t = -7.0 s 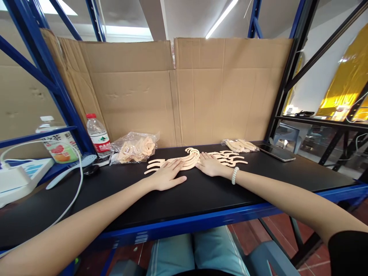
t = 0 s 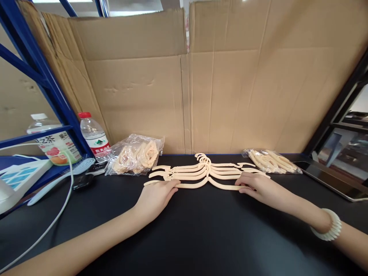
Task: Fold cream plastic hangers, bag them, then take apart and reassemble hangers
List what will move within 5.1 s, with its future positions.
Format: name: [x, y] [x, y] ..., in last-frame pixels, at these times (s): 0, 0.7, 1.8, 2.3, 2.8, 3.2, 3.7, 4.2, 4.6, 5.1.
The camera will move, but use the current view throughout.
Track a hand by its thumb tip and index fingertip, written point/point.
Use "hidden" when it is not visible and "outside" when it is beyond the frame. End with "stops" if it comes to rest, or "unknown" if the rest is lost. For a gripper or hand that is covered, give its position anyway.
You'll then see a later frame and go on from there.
cream folding plastic hanger: [208, 181] [206, 175] [206, 173] [207, 175] [207, 188] [213, 210] [211, 203] [206, 212] [179, 210] [195, 205]
left hand: [174, 188]/[177, 186] [171, 183]/[174, 178] [173, 184]/[175, 169] [173, 181]/[176, 173] [175, 176]/[177, 172] [199, 189]/[198, 186] [201, 193]/[196, 184] [203, 190]/[203, 190] [187, 188]/[182, 190] [193, 185]/[190, 183]
right hand: [241, 188]/[240, 192] [245, 178]/[241, 176] [242, 180]/[238, 178] [247, 174]/[241, 173] [239, 173]/[234, 163] [218, 192]/[213, 193] [206, 193]/[207, 204] [202, 205]/[203, 215] [213, 204]/[218, 225] [211, 200]/[218, 215]

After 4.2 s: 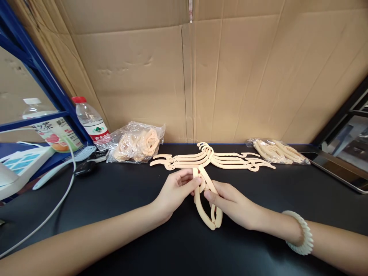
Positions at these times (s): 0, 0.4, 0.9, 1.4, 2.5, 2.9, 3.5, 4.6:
cream folding plastic hanger: [208, 199] [179, 198] [195, 194] [200, 194] [200, 188] stops
cream folding plastic hanger: [210, 163] [210, 163] [210, 163] [210, 163] [210, 162] [210, 160] [210, 162] [206, 156]
left hand: [205, 178]/[205, 178] [188, 175]/[183, 177] [194, 172]/[192, 170] [197, 217]/[200, 190] [176, 168]/[178, 159] [175, 165]/[176, 160] [176, 164]/[174, 165] [181, 169]/[181, 156]
right hand: [204, 192]/[205, 202] [215, 191]/[219, 211] [213, 188]/[219, 202] [218, 202]/[205, 196] [249, 166]/[245, 166] [249, 168]/[245, 167] [241, 168]/[241, 172] [246, 163]/[244, 163]

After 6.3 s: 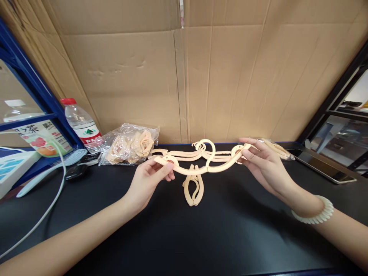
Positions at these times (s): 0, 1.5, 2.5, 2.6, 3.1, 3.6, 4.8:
cream folding plastic hanger: [206, 166] [207, 197] [218, 186] [216, 188] [216, 191] [214, 188] [213, 184]
left hand: [175, 165]/[173, 168] [199, 189]/[192, 190] [192, 210]/[204, 200] [192, 209]/[204, 200] [191, 209]/[204, 198] [192, 208]/[204, 198] [191, 205]/[205, 192]
right hand: [244, 150]/[238, 142] [211, 202]/[217, 212] [220, 184]/[217, 181] [222, 191]/[219, 186] [226, 214]/[210, 197] [217, 212]/[207, 181] [212, 206]/[207, 178]

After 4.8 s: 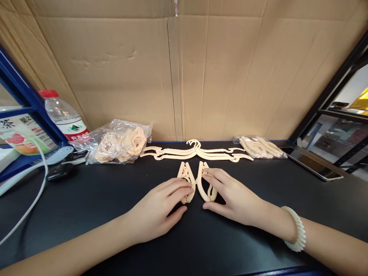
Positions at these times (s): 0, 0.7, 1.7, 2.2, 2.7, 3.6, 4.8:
cream folding plastic hanger: [186, 182] [186, 183] [182, 189] stops
left hand: [184, 205]/[198, 192] [184, 206]/[196, 192] [167, 172]/[168, 155] [168, 168]/[172, 161] [163, 162]/[166, 160] [158, 162]/[164, 152] [159, 161]/[161, 158]
right hand: [205, 206]/[200, 177] [204, 203]/[200, 178] [234, 156]/[230, 154] [227, 161]/[225, 162] [231, 156]/[231, 157] [231, 158]/[230, 156] [233, 153]/[228, 146]

